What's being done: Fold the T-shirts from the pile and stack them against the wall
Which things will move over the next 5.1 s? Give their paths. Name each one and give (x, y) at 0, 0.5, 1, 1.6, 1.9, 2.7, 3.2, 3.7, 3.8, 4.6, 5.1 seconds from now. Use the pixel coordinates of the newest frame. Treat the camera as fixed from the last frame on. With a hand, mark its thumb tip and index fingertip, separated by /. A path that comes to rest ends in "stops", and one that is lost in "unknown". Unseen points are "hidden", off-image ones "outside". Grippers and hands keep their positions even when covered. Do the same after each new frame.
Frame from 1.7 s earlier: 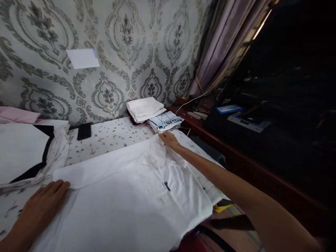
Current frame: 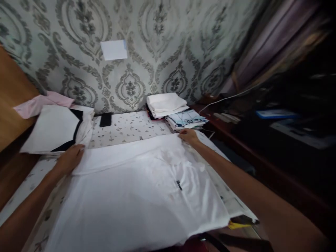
white T-shirt with small black logo: (139, 190) (139, 185) (139, 184) (139, 184) (139, 187) (137, 193) (139, 196) (138, 197) (139, 198) (138, 196) (140, 195)
left hand: (84, 150)/(85, 147) (83, 149)/(80, 153) (85, 149)/(82, 152) (84, 148)/(83, 147) (92, 154)/(94, 153) (162, 158)/(165, 160) (160, 168)/(163, 173) (157, 174)/(166, 169) (154, 174)/(161, 170) (151, 171)/(153, 173) (173, 175)/(170, 160)
right hand: (179, 135)/(179, 135) (182, 134)/(181, 134) (180, 132)/(183, 133) (182, 132)/(179, 132) (179, 133)/(177, 135) (182, 172)/(178, 171) (187, 165)/(183, 166) (191, 176)/(190, 174) (192, 177)/(190, 175) (191, 185)/(190, 187) (176, 153)/(173, 147)

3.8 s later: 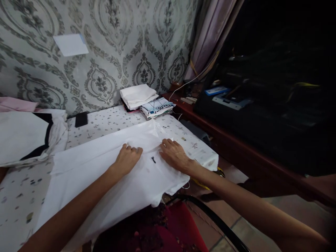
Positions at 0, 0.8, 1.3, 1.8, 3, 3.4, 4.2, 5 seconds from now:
white T-shirt with small black logo: (121, 178) (119, 176) (122, 176) (126, 174) (122, 176) (125, 173) (126, 172) (124, 175)
left hand: (131, 156)/(138, 151) (128, 153)/(131, 155) (147, 153)/(145, 141) (132, 151)/(130, 141) (85, 178)/(90, 166) (87, 171)/(87, 159) (62, 170)/(56, 155) (77, 154)/(73, 147)
right hand: (162, 150)/(162, 150) (162, 156)/(162, 159) (148, 135)/(146, 131) (144, 128)/(147, 123) (87, 161)/(87, 163) (81, 154)/(79, 156) (76, 164)/(73, 165) (126, 134)/(126, 127)

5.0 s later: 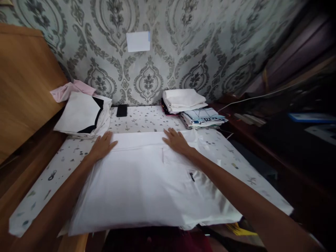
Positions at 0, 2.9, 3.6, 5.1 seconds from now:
white T-shirt with small black logo: (152, 178) (155, 176) (146, 167) (145, 160)
left hand: (116, 142)/(113, 134) (124, 230)/(127, 209) (93, 193)/(97, 190) (93, 161)/(96, 158)

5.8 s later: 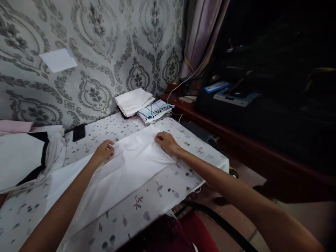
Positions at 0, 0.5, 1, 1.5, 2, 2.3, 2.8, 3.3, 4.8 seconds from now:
white T-shirt with small black logo: (114, 172) (117, 174) (121, 171) (123, 172) (119, 171) (117, 171) (121, 169) (118, 169) (115, 175)
left hand: (113, 149)/(114, 145) (140, 136)/(137, 137) (136, 133)/(135, 135) (138, 132)/(136, 136) (129, 149)/(125, 146) (129, 146)/(127, 144) (144, 142)/(144, 139) (148, 149)/(150, 141) (118, 152)/(117, 154)
right hand: (156, 140)/(155, 142) (170, 153)/(172, 155) (176, 154)/(174, 156) (178, 154)/(173, 150) (176, 153)/(173, 150) (187, 145)/(181, 145) (182, 156)/(182, 159) (144, 146)/(141, 145) (135, 143)/(133, 140)

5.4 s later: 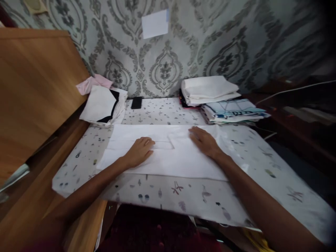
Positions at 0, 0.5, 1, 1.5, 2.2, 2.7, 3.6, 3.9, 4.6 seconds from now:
white T-shirt with small black logo: (167, 152) (163, 152) (162, 150) (163, 150) (164, 150) (163, 149) (184, 149) (185, 151) (183, 152)
left hand: (152, 150)/(155, 146) (111, 148)/(108, 150) (109, 150)/(109, 146) (112, 153)/(114, 144) (112, 134)/(113, 130) (117, 129)/(115, 130) (161, 124)/(161, 122) (167, 124)/(165, 125) (166, 125)/(166, 126)
right hand: (190, 135)/(187, 131) (174, 142)/(171, 136) (142, 161)/(138, 155) (142, 160)/(141, 151) (112, 165)/(114, 154) (102, 167)/(105, 161) (164, 166)/(162, 162) (168, 164)/(167, 163) (175, 168)/(170, 156)

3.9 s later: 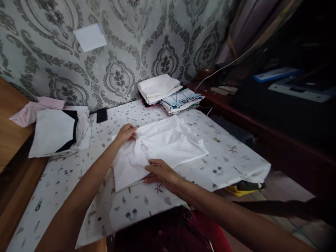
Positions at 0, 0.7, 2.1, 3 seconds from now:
left hand: (135, 128)/(134, 130) (135, 130)/(136, 130) (122, 143)/(124, 137) (145, 176)/(145, 178)
right hand: (143, 169)/(142, 168) (152, 169)/(146, 159) (137, 140)/(133, 136) (147, 150)/(145, 151)

